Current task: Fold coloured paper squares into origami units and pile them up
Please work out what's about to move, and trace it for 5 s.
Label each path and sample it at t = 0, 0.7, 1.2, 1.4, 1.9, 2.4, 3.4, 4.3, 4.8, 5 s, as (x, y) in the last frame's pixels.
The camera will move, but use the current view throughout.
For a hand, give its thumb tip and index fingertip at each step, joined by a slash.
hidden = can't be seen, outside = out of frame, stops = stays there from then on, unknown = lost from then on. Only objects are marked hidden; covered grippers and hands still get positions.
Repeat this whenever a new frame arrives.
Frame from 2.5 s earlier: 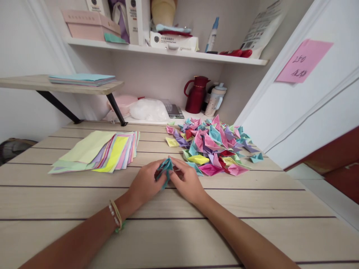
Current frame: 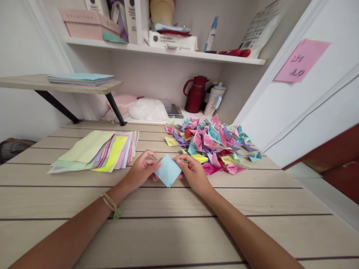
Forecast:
light blue origami paper: (168, 171) (167, 165) (170, 168) (171, 168) (166, 169) (168, 165) (160, 170) (166, 169) (170, 167) (171, 168)
left hand: (162, 164)/(157, 160) (160, 171)/(163, 163) (163, 167)/(164, 166) (162, 170)/(162, 165) (161, 163)/(158, 158) (163, 167)/(162, 156) (158, 161)/(160, 161) (161, 163)/(160, 159) (167, 180)/(167, 161) (165, 178)/(169, 161)
right hand: (177, 161)/(174, 162) (173, 175)/(170, 162) (176, 162)/(176, 163) (178, 161)/(179, 159) (173, 166)/(174, 166) (175, 164)/(175, 160) (170, 178)/(167, 163) (176, 164)/(177, 158) (180, 161)/(180, 159) (181, 161)/(179, 159)

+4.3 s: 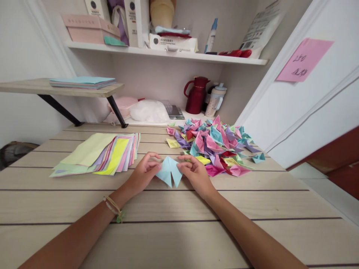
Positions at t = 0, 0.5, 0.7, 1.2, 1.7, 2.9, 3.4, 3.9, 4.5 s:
left hand: (163, 166)/(162, 161) (169, 183)/(169, 163) (168, 181)/(172, 163) (168, 177)/(168, 172) (162, 165)/(161, 163) (163, 167)/(169, 162) (166, 172)/(171, 171) (163, 166)/(170, 167) (164, 166)/(162, 160)
right hand: (179, 166)/(179, 160) (183, 163)/(182, 161) (183, 164)/(181, 161) (183, 166)/(181, 162) (172, 178)/(171, 165) (175, 170)/(174, 161) (175, 174)/(166, 164) (174, 178)/(164, 166) (172, 176)/(169, 168)

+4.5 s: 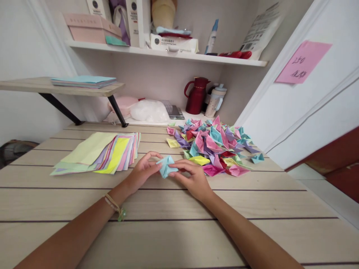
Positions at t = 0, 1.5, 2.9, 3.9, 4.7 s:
left hand: (164, 166)/(161, 159) (164, 166)/(163, 160) (168, 173)/(168, 173) (165, 168)/(169, 164) (169, 175)/(172, 176)

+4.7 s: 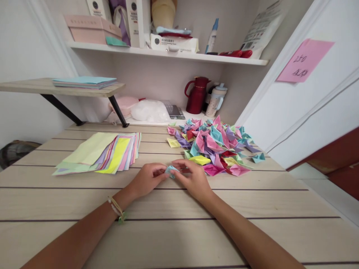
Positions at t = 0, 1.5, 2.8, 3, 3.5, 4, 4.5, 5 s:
light blue origami paper: (171, 171) (169, 176) (167, 166) (168, 165) (169, 168) (168, 169) (163, 172) (190, 168)
left hand: (170, 175)/(172, 176) (168, 169)/(169, 172) (167, 167)/(167, 165) (168, 167)/(168, 164) (167, 167)/(168, 169) (165, 164)/(168, 158) (162, 163)/(158, 150) unknown
right hand: (174, 173)/(171, 163) (174, 179)/(180, 170) (169, 178)/(170, 165) (172, 172)/(172, 166) (173, 174)/(172, 171) (181, 169)/(177, 168) (175, 181)/(171, 174) (197, 155)/(195, 145)

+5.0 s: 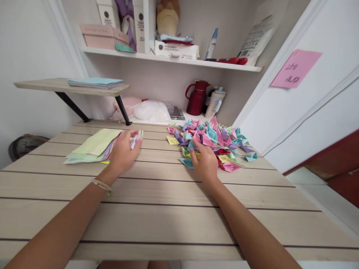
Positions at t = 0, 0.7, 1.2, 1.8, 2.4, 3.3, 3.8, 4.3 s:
pale yellow paper square: (98, 142) (108, 131) (166, 150) (171, 143) (163, 147) (166, 146) (163, 162) (176, 151)
right hand: (193, 151)/(192, 142) (183, 158)/(179, 149) (179, 158)/(177, 160) (185, 152)/(185, 157) (178, 160)/(183, 143) (175, 162)/(176, 160) (174, 168)/(171, 155) (177, 161)/(178, 160)

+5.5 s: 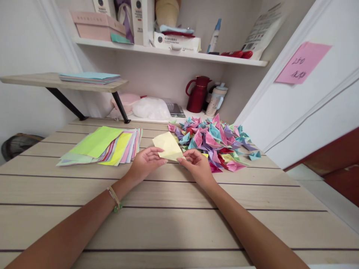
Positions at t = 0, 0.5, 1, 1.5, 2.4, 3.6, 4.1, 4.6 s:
pale yellow paper square: (168, 146) (168, 152) (171, 155) (172, 158) (171, 172) (174, 161) (171, 159) (166, 160)
left hand: (166, 163)/(162, 152) (167, 158)/(169, 155) (168, 164)/(166, 158) (166, 163)/(166, 161) (164, 159)/(167, 161) (167, 167)/(163, 153) (167, 165)/(167, 155) (168, 165)/(168, 160)
right hand: (180, 160)/(184, 157) (180, 162)/(179, 159) (179, 161)/(181, 154) (177, 163)/(178, 165) (179, 168)/(171, 161) (183, 157)/(184, 156) (180, 161)/(176, 155) (176, 165)/(172, 161)

